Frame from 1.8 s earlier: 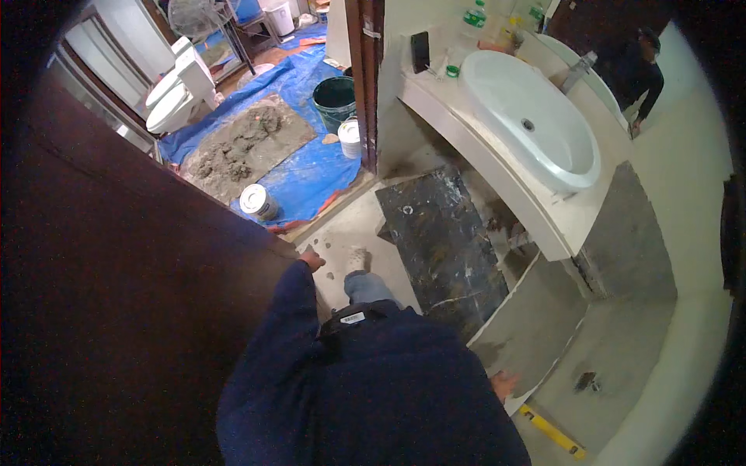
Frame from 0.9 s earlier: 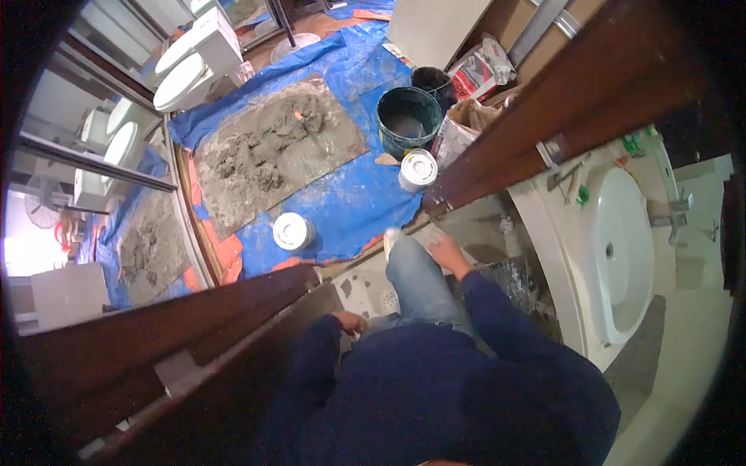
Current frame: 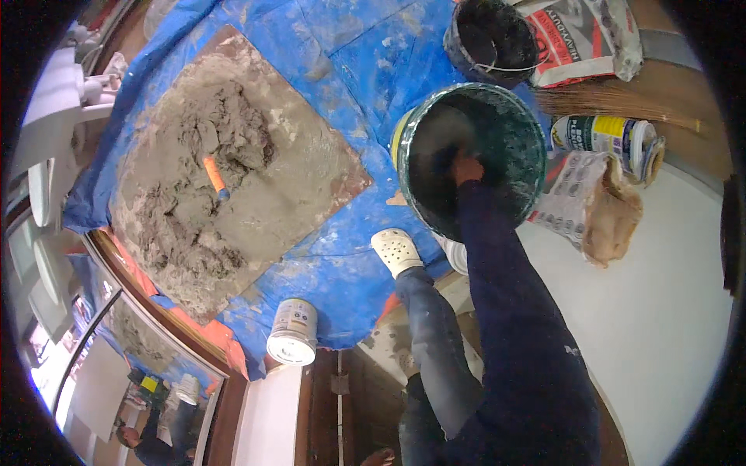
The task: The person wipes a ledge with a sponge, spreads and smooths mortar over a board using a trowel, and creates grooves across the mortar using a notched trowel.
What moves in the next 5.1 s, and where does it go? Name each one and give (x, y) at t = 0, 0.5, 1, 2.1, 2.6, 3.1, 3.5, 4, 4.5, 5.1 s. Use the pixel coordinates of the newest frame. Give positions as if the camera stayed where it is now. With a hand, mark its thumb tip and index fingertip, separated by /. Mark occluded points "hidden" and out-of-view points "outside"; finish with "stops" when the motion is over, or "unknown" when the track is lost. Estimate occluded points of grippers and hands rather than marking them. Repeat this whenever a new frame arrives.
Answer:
small blue plastic scoop: (491, 174) (493, 135) (491, 416) (515, 459) outside (526, 449) (500, 418) (570, 415) hidden hidden
left hand: (385, 449)/(390, 446) (373, 421)/(371, 414) (345, 413)/(348, 403) (449, 447)/(444, 437) (454, 450)/(449, 439) (466, 431)/(471, 421) (458, 444)/(452, 428) (392, 427)/(389, 415) (430, 394)/(428, 385) (534, 426)/(540, 420)
right hand: (457, 166)/(464, 154) (501, 153)/(508, 130) (493, 435)/(504, 423) (511, 455)/(514, 454) outside (522, 444)/(526, 441) (498, 429)/(510, 410) (502, 431)/(521, 407) (463, 455)/(459, 453) (475, 454)/(467, 451)

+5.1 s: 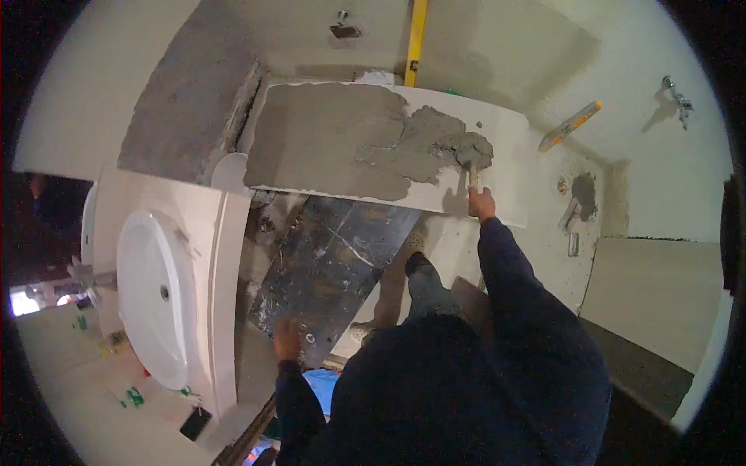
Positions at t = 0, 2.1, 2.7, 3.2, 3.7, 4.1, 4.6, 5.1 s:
wooden-handled flat trowel: (473, 172) (488, 146) (441, 114) (422, 109) (421, 103) (426, 90) (415, 100) (413, 106)
left hand: (295, 325)/(288, 315) (226, 191)/(217, 185) (227, 189)/(220, 183) (224, 190)/(216, 185) (232, 184)/(225, 180) (227, 188)/(220, 184) (229, 186)/(221, 182) (234, 181)/(225, 178)
right hand: (475, 186)/(485, 189) (494, 164)/(499, 159) (447, 124)/(444, 128) (439, 124)/(439, 116) (421, 130)/(425, 119) (443, 122)/(442, 114) (432, 130)/(430, 120) (409, 130)/(411, 123)

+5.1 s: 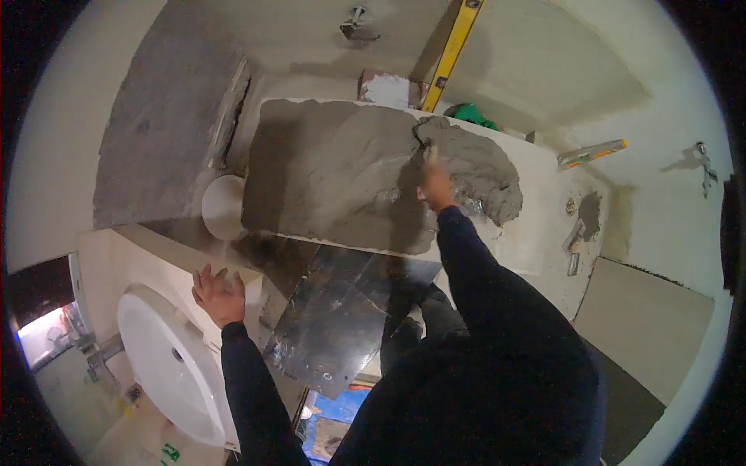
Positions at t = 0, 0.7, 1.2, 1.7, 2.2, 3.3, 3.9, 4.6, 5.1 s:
wooden-handled flat trowel: (431, 149) (505, 192) (496, 212) (476, 242) (464, 255) (432, 267) (462, 256) (455, 250) (487, 206)
left hand: (236, 275)/(225, 270) (229, 281)/(217, 275) (229, 274)/(219, 270) (224, 269)/(211, 263) (231, 265)/(219, 260) (230, 268)/(216, 265) (233, 263)/(221, 261) (230, 265)/(218, 263) (219, 276)/(209, 271)
right hand: (425, 176)/(427, 166) (510, 205)/(512, 202) (511, 225)/(504, 237) (501, 251)/(503, 256) (468, 280)/(472, 275) (446, 285)/(448, 273) (475, 262)/(471, 272) (461, 274)/(467, 261) (494, 220)/(494, 208)

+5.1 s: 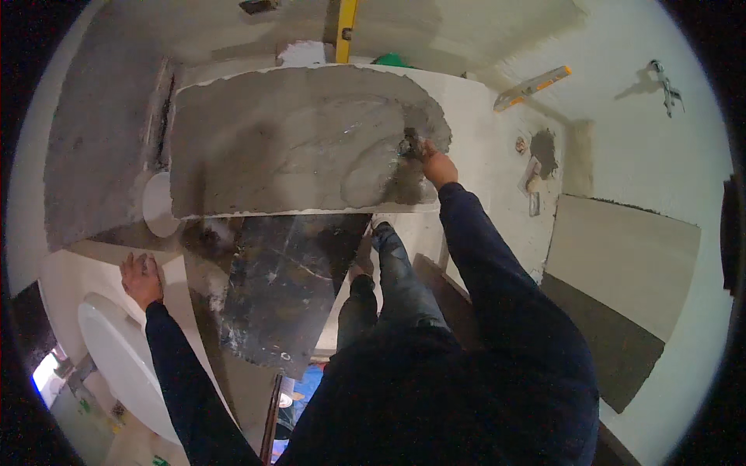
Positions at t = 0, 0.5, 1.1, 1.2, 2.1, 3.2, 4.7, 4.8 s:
wooden-handled flat trowel: (417, 143) (486, 179) (430, 193) (440, 196) (457, 200) (395, 164) (434, 204) (410, 219)
left hand: (150, 258)/(142, 255) (152, 258)/(145, 255) (153, 247)/(147, 244) stops
right hand: (427, 156)/(426, 145) (492, 187)/(486, 196) (450, 198)/(452, 204) (459, 206)/(462, 200) (452, 222)/(456, 213) (389, 178)/(394, 173) (442, 239)/(446, 226) (434, 245)/(435, 231)

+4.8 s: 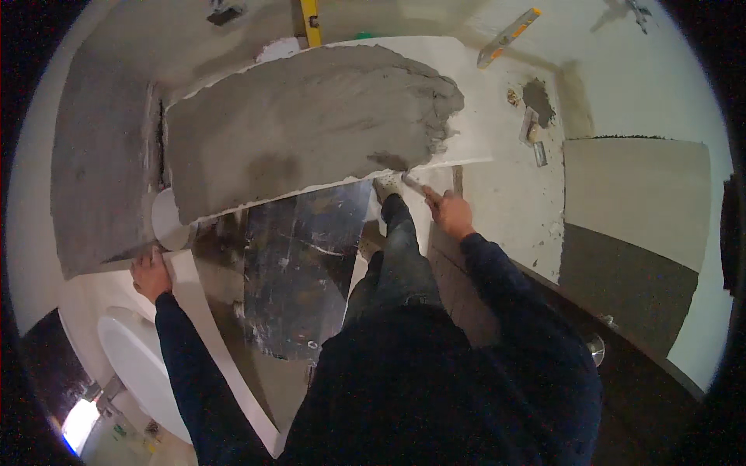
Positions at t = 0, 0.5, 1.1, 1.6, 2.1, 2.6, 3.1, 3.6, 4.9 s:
wooden-handled flat trowel: (406, 177) (442, 148) (457, 112) (399, 79) (421, 72) (402, 73) (439, 86) (449, 66) (386, 80)
left hand: (158, 253)/(149, 252) (156, 251)/(147, 254) (154, 262)/(149, 265) (155, 272)/(153, 274) (157, 267)/(155, 269) (155, 273)/(150, 274) (152, 269)/(147, 272) (154, 269)/(145, 269) (155, 271)/(153, 273)
right hand: (436, 198)/(434, 184) (453, 171)/(457, 161) (460, 123)/(450, 130) (422, 94)/(422, 85) (429, 77)/(419, 90) (417, 81)/(422, 81) (451, 100)/(453, 98) (449, 79)/(448, 81) (406, 91)/(405, 85)

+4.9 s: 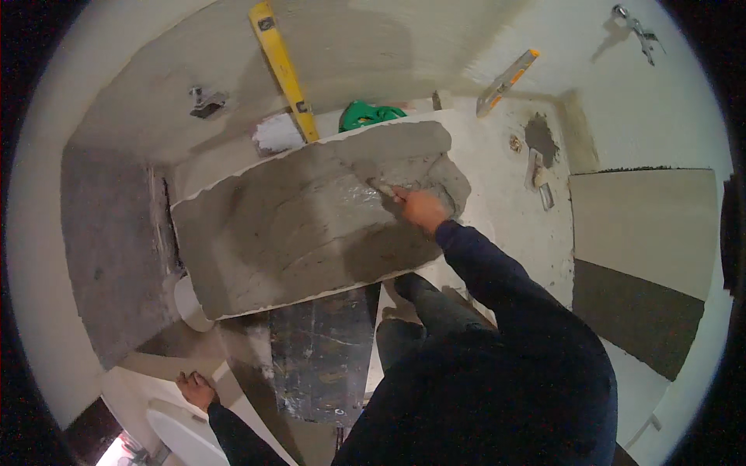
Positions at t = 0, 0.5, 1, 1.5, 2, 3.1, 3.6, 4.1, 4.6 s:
wooden-handled flat trowel: (382, 188) (453, 143) (438, 165) (449, 146) (443, 162) (470, 233) (452, 209) (456, 253) (484, 248)
left hand: (196, 376)/(192, 375) (196, 374)/(194, 374) (194, 377)/(191, 376) (193, 372)/(191, 371) (192, 377)/(189, 375) (193, 367)/(186, 364) (192, 360)/(187, 358) (193, 353)/(184, 350) (186, 363)/(179, 362)
right hand: (404, 200)/(402, 189) (465, 159)/(467, 155) (453, 175)/(455, 174) (457, 154)/(450, 161) (455, 178)/(459, 176) (460, 258)/(464, 248) (450, 224)/(453, 218) (445, 270)/(452, 262) (492, 265)/(485, 260)

